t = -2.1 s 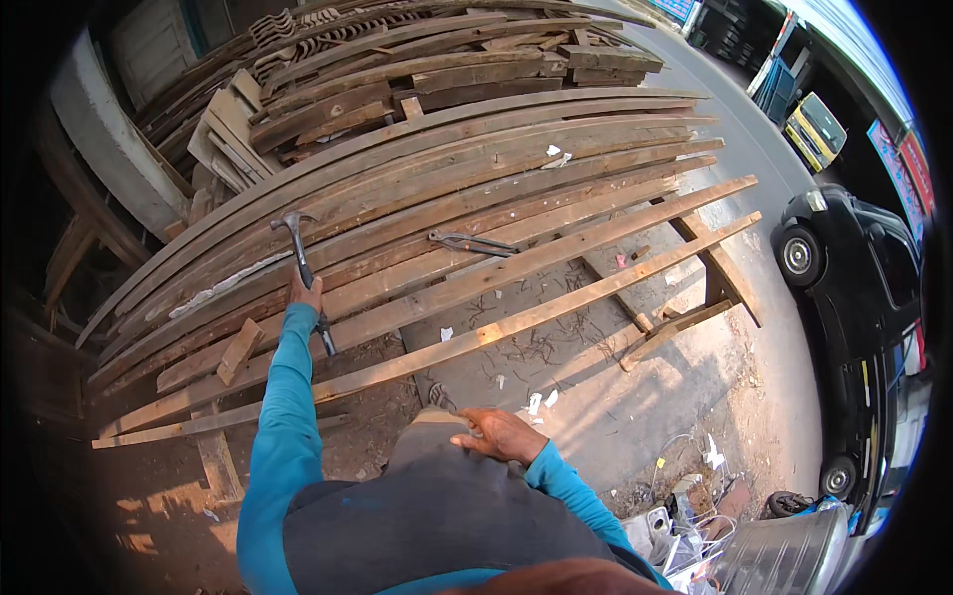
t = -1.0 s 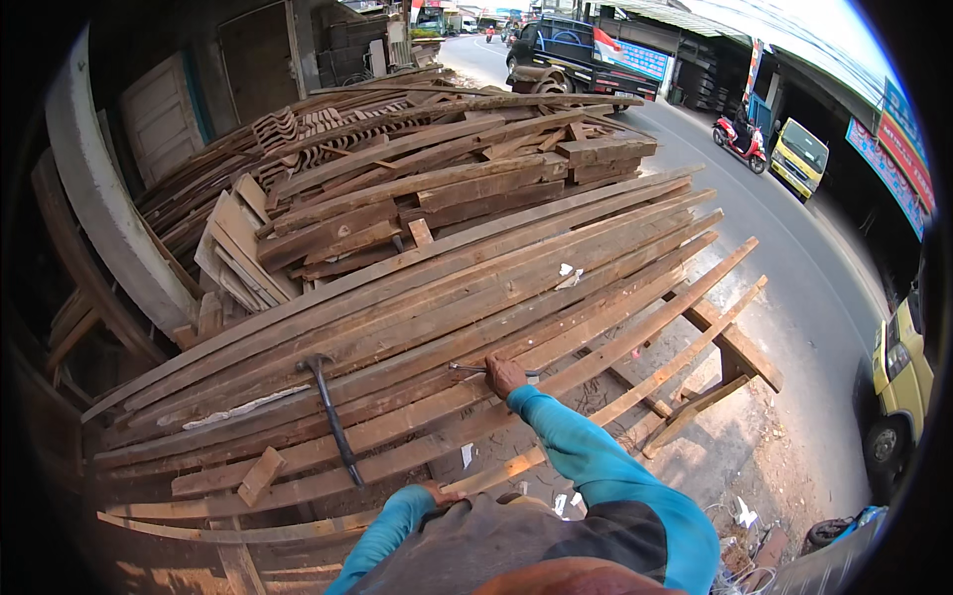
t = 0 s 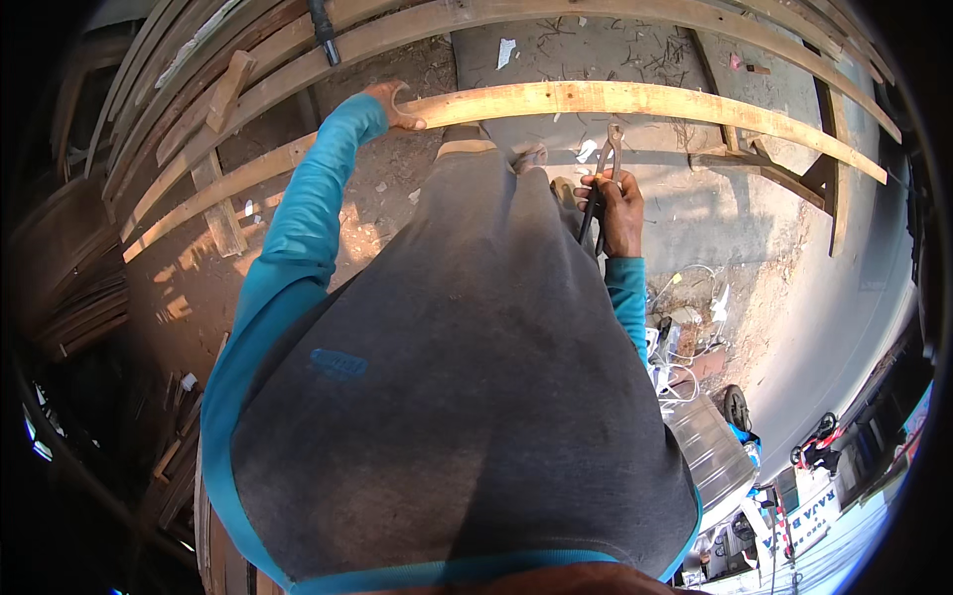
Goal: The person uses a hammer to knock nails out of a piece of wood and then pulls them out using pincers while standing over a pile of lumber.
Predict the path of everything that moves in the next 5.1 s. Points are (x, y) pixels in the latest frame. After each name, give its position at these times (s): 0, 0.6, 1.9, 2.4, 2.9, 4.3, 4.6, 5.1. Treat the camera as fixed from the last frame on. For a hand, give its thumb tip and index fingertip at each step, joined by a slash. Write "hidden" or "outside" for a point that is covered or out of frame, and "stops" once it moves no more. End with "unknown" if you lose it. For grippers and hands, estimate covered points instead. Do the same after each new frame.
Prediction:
metal pincers: (602, 181) (569, 172) (672, 231) (646, 202) (644, 174) (627, 147) (621, 156) (619, 148)
long pale wooden slat: (469, 106) (468, 104) (582, 123) (577, 112) (572, 107) (566, 91) (558, 98) (553, 96)
left hand: (422, 128)/(404, 85) (426, 129)/(404, 105) (496, 122)/(479, 73) (511, 130)/(510, 90) (517, 137)/(518, 98) (523, 128)/(536, 111) (522, 138)/(530, 106) (536, 142)/(535, 108)
right hand: (606, 178)/(604, 176) (580, 175)/(577, 168) (648, 225)/(653, 209) (623, 202)/(620, 180) (626, 196)/(624, 166) (604, 169)/(593, 161) (610, 188)/(603, 172) (612, 184)/(614, 171)

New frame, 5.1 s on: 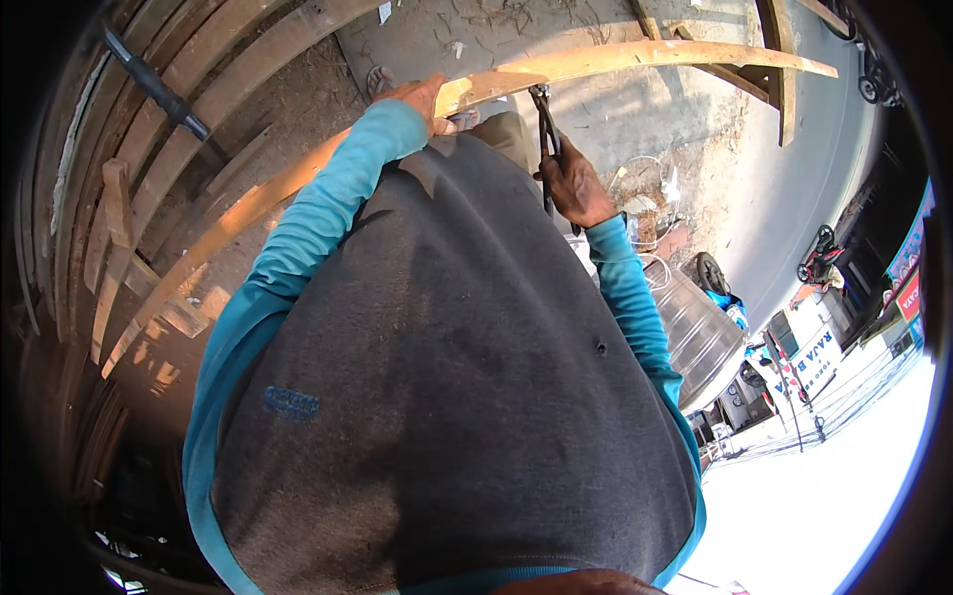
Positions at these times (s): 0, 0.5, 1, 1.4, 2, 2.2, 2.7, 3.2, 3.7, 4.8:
metal pincers: (549, 144) (571, 122) (541, 128) (546, 141) (492, 133) (481, 139) (515, 149) (502, 157) (516, 158) (551, 165)
long pale wooden slat: (459, 94) (453, 91) (444, 89) (445, 87) (441, 79) (439, 75) (449, 81) (451, 79) (453, 80) (462, 87)
left hand: (450, 131)/(438, 88) (440, 130)/(428, 89) (430, 131)/(422, 96) (434, 127)/(426, 91) (441, 114)/(438, 74) (439, 111)/(440, 72) (447, 119)/(445, 72) (444, 121)/(438, 76) (447, 119)/(439, 69) (442, 119)/(435, 83)
right hand: (544, 160)/(542, 139) (584, 139)/(587, 133) (553, 148)/(547, 138) (553, 149)/(531, 133) (484, 125)/(473, 135) (474, 139)/(466, 138) (521, 154)/(506, 135) (499, 150)/(487, 156) (509, 145)/(491, 151) (559, 185)/(544, 156)

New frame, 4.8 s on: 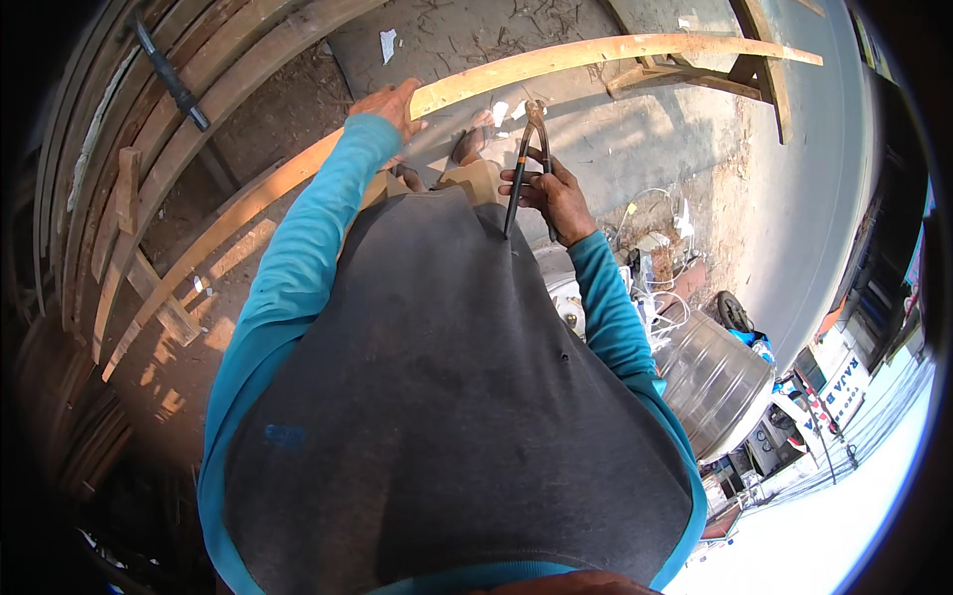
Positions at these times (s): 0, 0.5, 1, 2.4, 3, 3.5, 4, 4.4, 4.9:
metal pincers: (532, 161) (554, 153) (511, 156) (508, 134) (569, 144) (583, 121) (585, 113) (616, 105) (524, 96)
left hand: (421, 125)/(414, 92) (412, 139)/(426, 94) (406, 129)/(423, 95) (416, 132)/(410, 92) (416, 137)/(414, 93) (397, 139)/(402, 98) (393, 134)/(403, 105) (411, 127)/(419, 102) (403, 120)/(411, 96)
right hand: (540, 179)/(525, 154) (565, 159)/(542, 144) (496, 159)/(490, 160) (495, 155)/(489, 149) (586, 167)/(572, 153) (600, 141)/(574, 123) (604, 132)/(578, 113) (621, 107)/(596, 102) (510, 91)/(504, 92)

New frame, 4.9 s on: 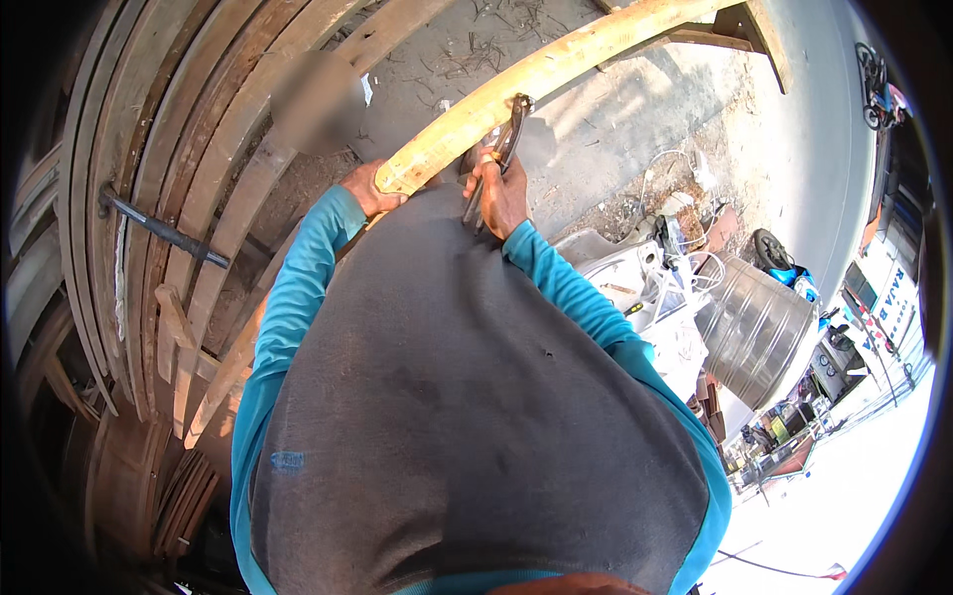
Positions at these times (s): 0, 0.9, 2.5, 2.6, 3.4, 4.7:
metal pincers: (502, 152) (549, 146) (612, 147) (611, 148) (592, 172) (616, 157)
long pale wooden slat: (421, 158) (429, 157) (500, 121) (501, 122) (511, 122) (516, 120)
left hand: (398, 200)/(398, 170) (397, 211)/(387, 184) (481, 155)/(481, 111) (482, 155)/(482, 111) (481, 152)/(491, 111) (484, 155)/(497, 112)
right hand: (487, 155)/(482, 150) (540, 143)/(530, 157) (633, 165)/(608, 152) (632, 166)/(607, 155) (626, 192)/(610, 166) (635, 165)/(615, 150)

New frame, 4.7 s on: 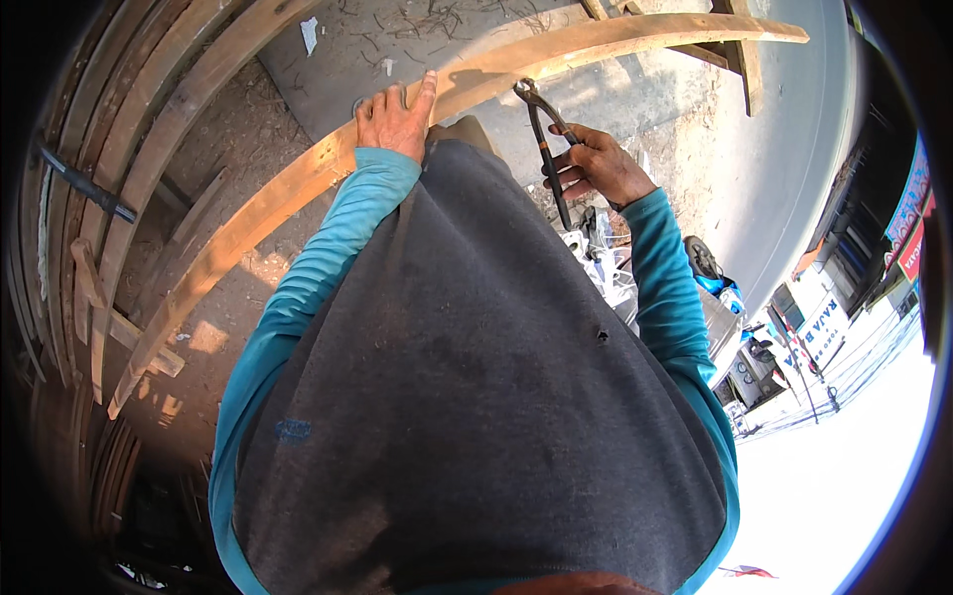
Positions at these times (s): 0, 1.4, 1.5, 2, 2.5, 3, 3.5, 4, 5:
metal pincers: (552, 143) (573, 135) (573, 132) (576, 145) (555, 117) (547, 76) (555, 96) (564, 128) (571, 133)
left hand: (409, 120)/(432, 76) (406, 120)/(420, 73) (403, 119)/(420, 74) (404, 128)/(425, 78) (403, 120)/(422, 73) (402, 116)/(417, 69) (403, 109)/(414, 64) (404, 118)/(419, 72) (404, 125)/(425, 77)
right hand: (572, 155)/(554, 136) (581, 153)/(564, 130) (586, 149)/(565, 129) (601, 162)/(578, 156) (560, 146)/(548, 131) (542, 99)/(534, 88) (577, 100)/(536, 89) (580, 144)/(561, 133) (567, 131)/(552, 140)

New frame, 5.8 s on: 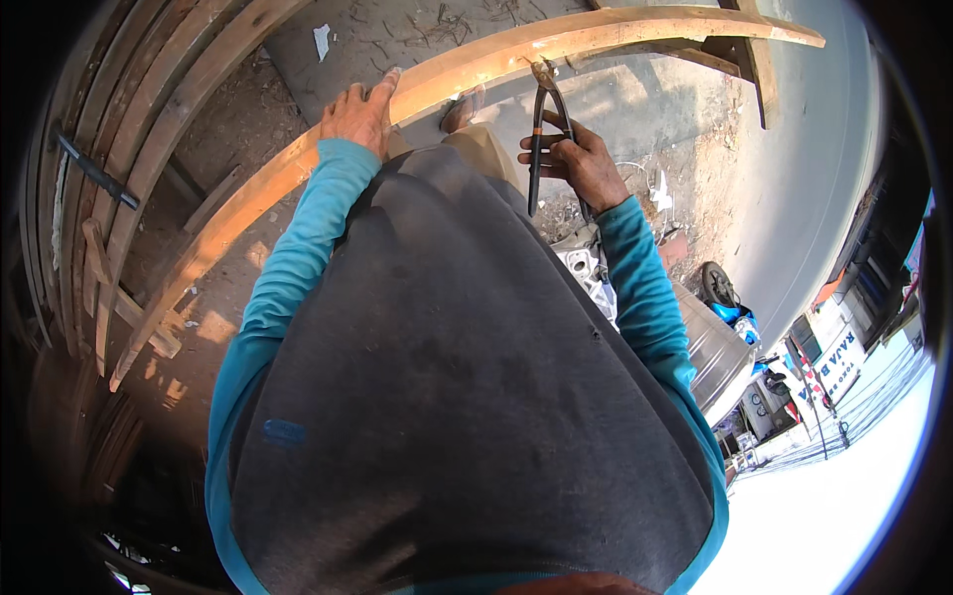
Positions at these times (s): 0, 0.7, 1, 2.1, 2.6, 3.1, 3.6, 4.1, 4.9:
metal pincers: (551, 131) (553, 131) (502, 131) (584, 131) (537, 131) (609, 117) (612, 117) (631, 92) (634, 114)
long pale wooden slat: (420, 88) (418, 93) (413, 86) (424, 93) (416, 87) (432, 85) (432, 92) (429, 97) (511, 46)
left hand: (383, 122)/(393, 74) (382, 130)/(393, 79) (389, 129)/(389, 73) (376, 132)/(396, 82) (381, 128)/(387, 74) (375, 136)/(386, 79) (373, 140)/(388, 86) (376, 138)/(393, 90) (503, 75)/(486, 15)
right hand: (560, 145)/(541, 119) (542, 127)/(527, 137) (495, 137)/(487, 126) (572, 110)/(561, 126) (537, 135)/(528, 119) (616, 124)/(598, 102) (610, 118)/(602, 122) (637, 104)/(644, 102) (643, 119)/(621, 102)

